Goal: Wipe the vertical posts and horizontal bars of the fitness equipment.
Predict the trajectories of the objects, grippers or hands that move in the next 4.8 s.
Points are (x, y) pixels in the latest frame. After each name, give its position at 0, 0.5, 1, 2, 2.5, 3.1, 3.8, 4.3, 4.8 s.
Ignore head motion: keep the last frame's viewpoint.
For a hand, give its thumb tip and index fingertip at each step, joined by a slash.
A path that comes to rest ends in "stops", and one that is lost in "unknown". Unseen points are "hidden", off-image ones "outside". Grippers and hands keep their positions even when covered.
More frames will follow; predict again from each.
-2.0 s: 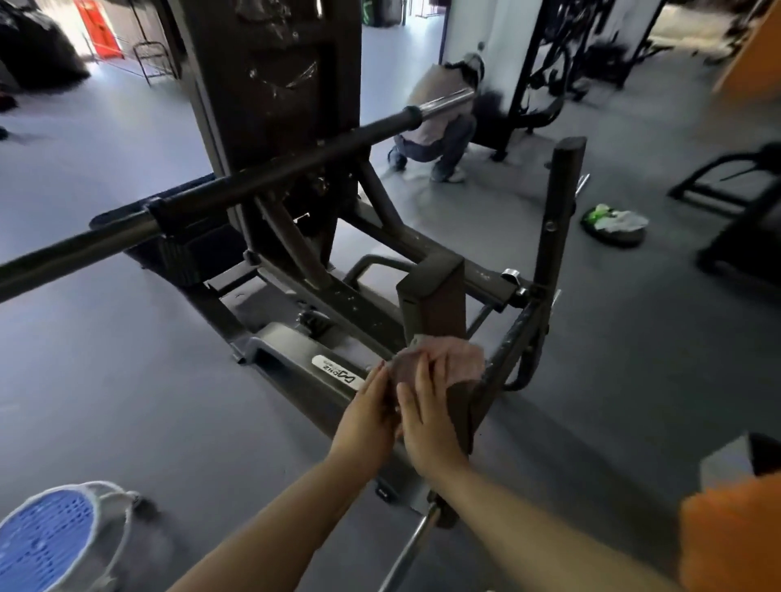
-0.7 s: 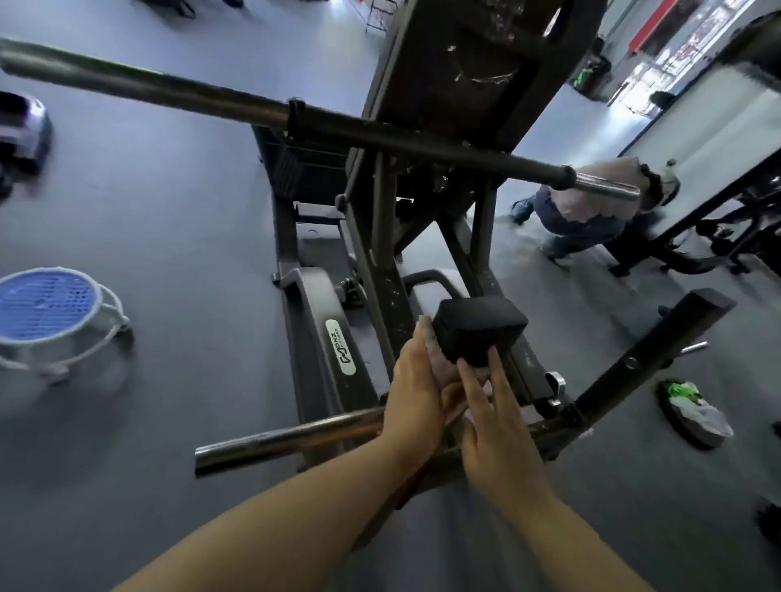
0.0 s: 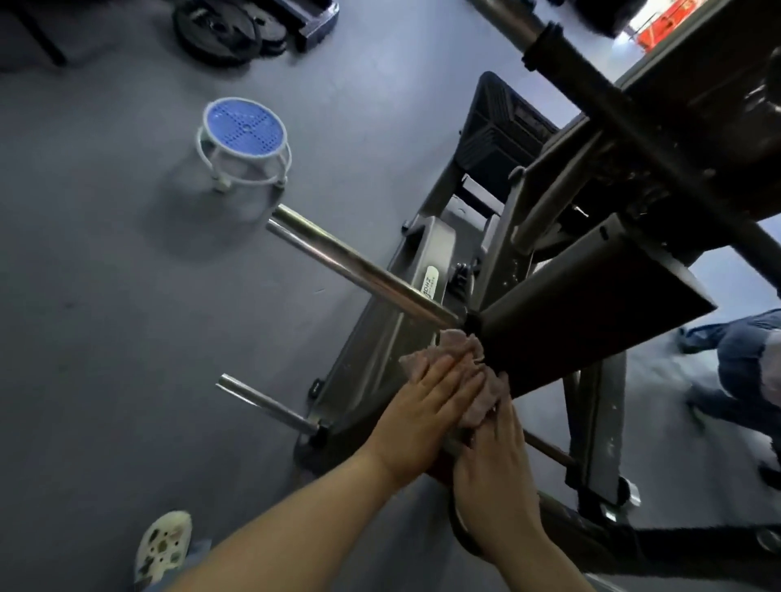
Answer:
pinkish-brown cleaning cloth: (456, 373) (423, 369) (367, 430) (399, 404) (467, 387) (503, 375) (425, 425) (398, 434) (374, 442)
left hand: (456, 402)/(469, 359) (449, 395)/(431, 336) (385, 432)/(372, 399) (436, 406)/(392, 381) (468, 430)/(503, 399) (470, 426)/(498, 382) (362, 468)/(420, 418) unknown
right hand: (450, 432)/(483, 374) (424, 458)/(446, 381) (397, 462)/(387, 419) (440, 452)/(445, 394) (459, 427)/(492, 392) (511, 387)/(518, 360) (416, 423)/(451, 423) unknown

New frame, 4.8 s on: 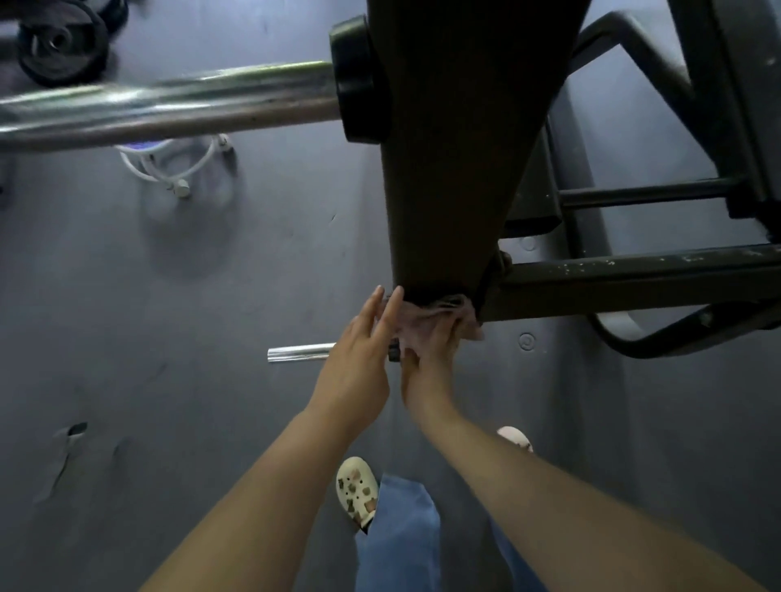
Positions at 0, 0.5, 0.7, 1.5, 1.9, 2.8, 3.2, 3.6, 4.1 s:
pinkish-brown cleaning cloth: (436, 322) (456, 284) (438, 315) (401, 346) (430, 308) (443, 190) outside outside (231, 52)
left hand: (375, 356)/(407, 288) (363, 347)/(399, 270) (366, 351)/(412, 290) (355, 386)/(361, 340) (382, 380)/(377, 322) (386, 294)/(371, 185) (233, 143)/outside (3, 164)/(69, 62) outside/(84, 97)
right hand: (413, 349)/(445, 313) (482, 323)/(427, 302) (472, 338)/(413, 339) (429, 352)/(386, 362) (489, 311)/(428, 325) (513, 194)/(437, 200) (468, 62)/(379, 41) (238, 32)/(240, 30) (181, 72)/(197, 27)

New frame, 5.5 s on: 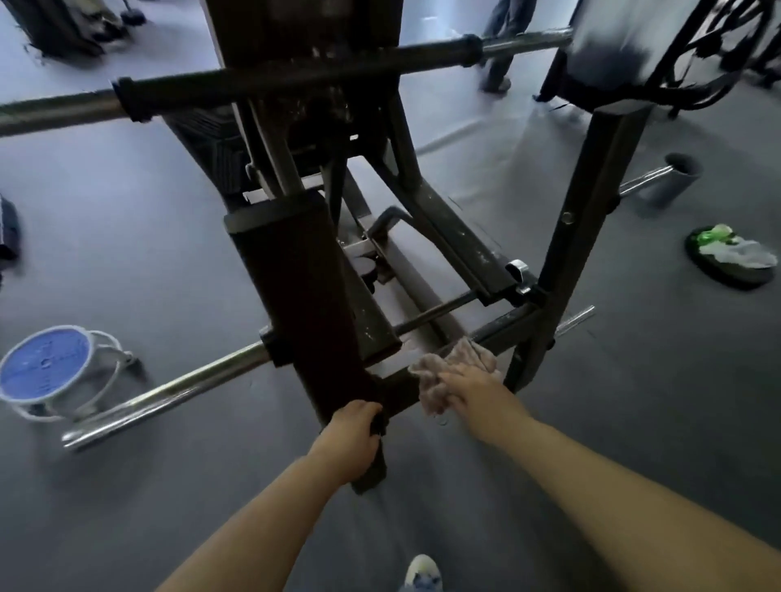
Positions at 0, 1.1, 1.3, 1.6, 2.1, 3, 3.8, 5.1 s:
pinkish-brown cleaning cloth: (451, 371) (401, 382) (466, 349) (465, 347) (506, 326) (527, 310) (531, 314) (482, 349)
left hand: (378, 430)/(382, 399) (424, 409)/(394, 381) (456, 386)/(431, 362) (445, 378)/(426, 356) (482, 347)/(467, 317) (522, 327)/(528, 304) (490, 357)/(512, 334) (434, 383)/(433, 344)
right hand: (449, 388)/(431, 377) (424, 385)/(392, 367) (494, 369)/(457, 339) (471, 382)/(447, 342) (527, 346)/(506, 312) (533, 370)/(523, 322) (532, 301)/(544, 320) (473, 333)/(502, 347)

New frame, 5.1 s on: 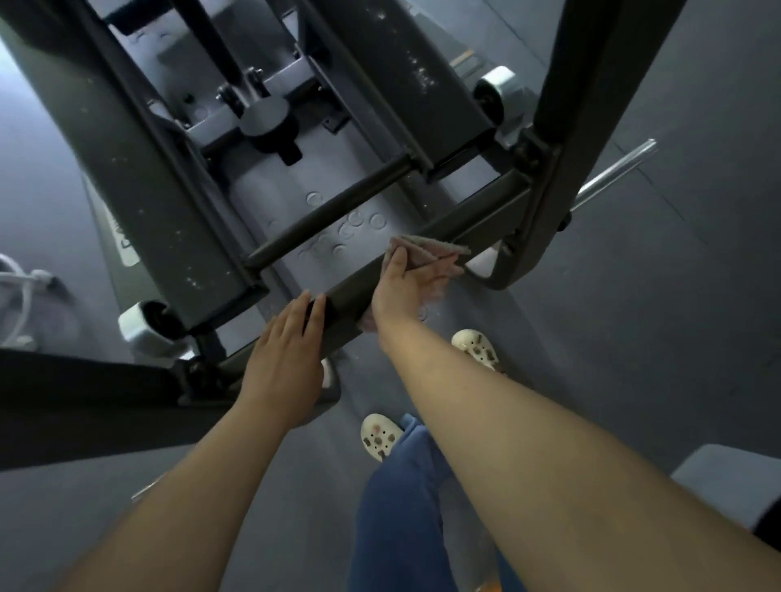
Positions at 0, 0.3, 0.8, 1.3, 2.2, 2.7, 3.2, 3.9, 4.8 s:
pinkish-brown cleaning cloth: (417, 271) (343, 316) (359, 292) (276, 359) (287, 339) (334, 300) (428, 238) (368, 179) (365, 194)
left hand: (319, 351)/(313, 283) (273, 402)/(252, 343) (280, 411)/(233, 363) (302, 428)/(241, 403) (324, 313)/(278, 293) (364, 297)/(335, 269) (436, 268)/(433, 209) (377, 228)/(370, 176) (381, 192)/(379, 148)
right hand: (399, 245)/(457, 261) (300, 315)/(378, 296) (373, 311)/(339, 320) (328, 372)/(281, 397) (348, 332)/(309, 299) (432, 268)/(394, 228) (534, 287)/(506, 218) (416, 225)/(389, 176) (425, 207)/(409, 148)

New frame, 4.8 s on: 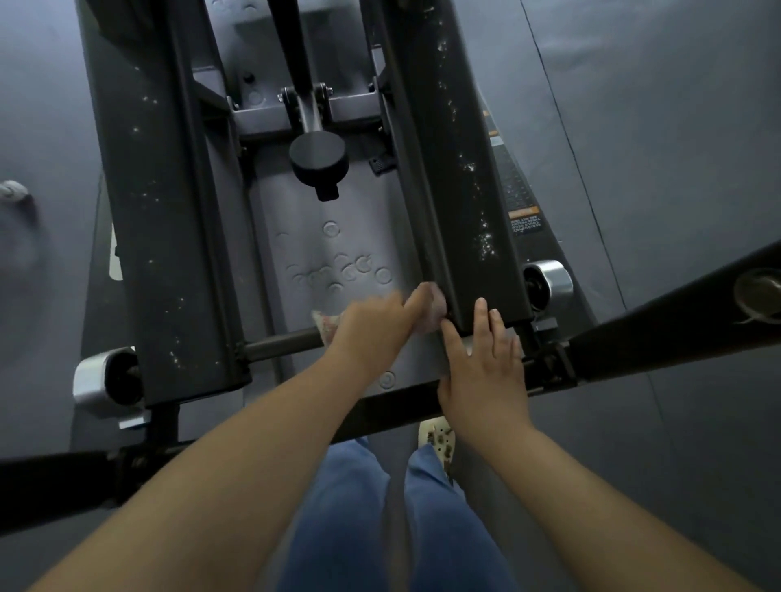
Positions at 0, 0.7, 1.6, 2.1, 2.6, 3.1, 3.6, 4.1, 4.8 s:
pinkish-brown cleaning cloth: (388, 317) (389, 317) (361, 325) (389, 321) (489, 261) (455, 279) (476, 255) (471, 190) (447, 76)
left hand: (404, 320)/(420, 280) (413, 340)/(425, 289) (343, 351)/(381, 329) (345, 348)/(388, 339) (463, 315)/(509, 284) (455, 275)/(430, 249) (436, 265)/(447, 253) (410, 203)/(423, 180) (390, 112)/(395, 66)
right hand: (442, 367)/(448, 303) (441, 406)/(458, 327) (434, 370)/(437, 323) (455, 358)/(449, 342) (498, 303)/(509, 267) (483, 286)/(484, 273) (426, 306)/(463, 242) (418, 226)/(442, 162) (400, 105)/(427, 39)

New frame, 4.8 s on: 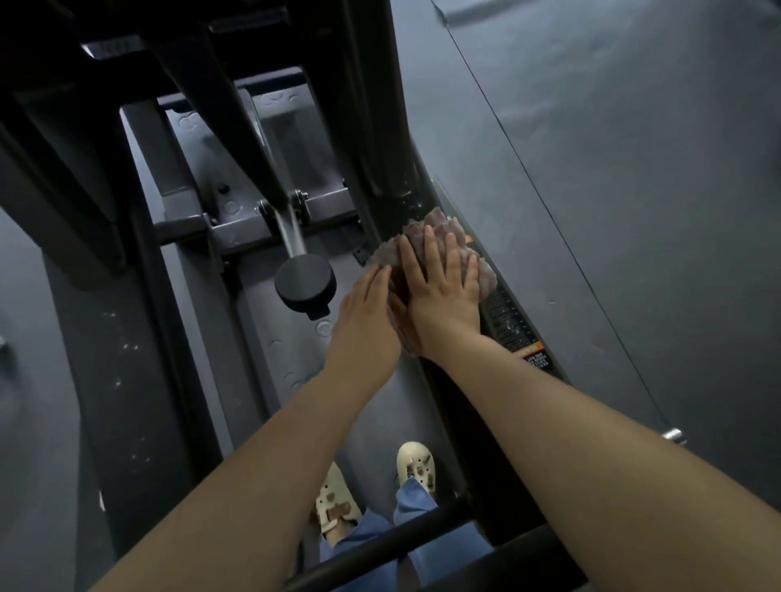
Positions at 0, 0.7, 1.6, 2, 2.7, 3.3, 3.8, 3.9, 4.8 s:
pinkish-brown cleaning cloth: (434, 259) (410, 241) (488, 385) (512, 486) (471, 390) (399, 250) (383, 206) (368, 178) (331, 66)
left hand: (383, 307)/(381, 258) (370, 342)/(378, 280) (411, 388)/(437, 340) (403, 392)/(436, 342) (353, 385)/(372, 331) (344, 330)/(343, 284) (410, 227)/(365, 185) (405, 184)/(357, 145) (360, 66)/(334, 60)
right hand: (390, 289)/(408, 227) (382, 286)/(383, 216) (435, 420)/(462, 361) (464, 504)/(496, 454) (432, 457)/(431, 369) (361, 280)/(364, 209) (415, 188)/(414, 156) (401, 166)/(407, 123) (346, 113)/(390, 62)

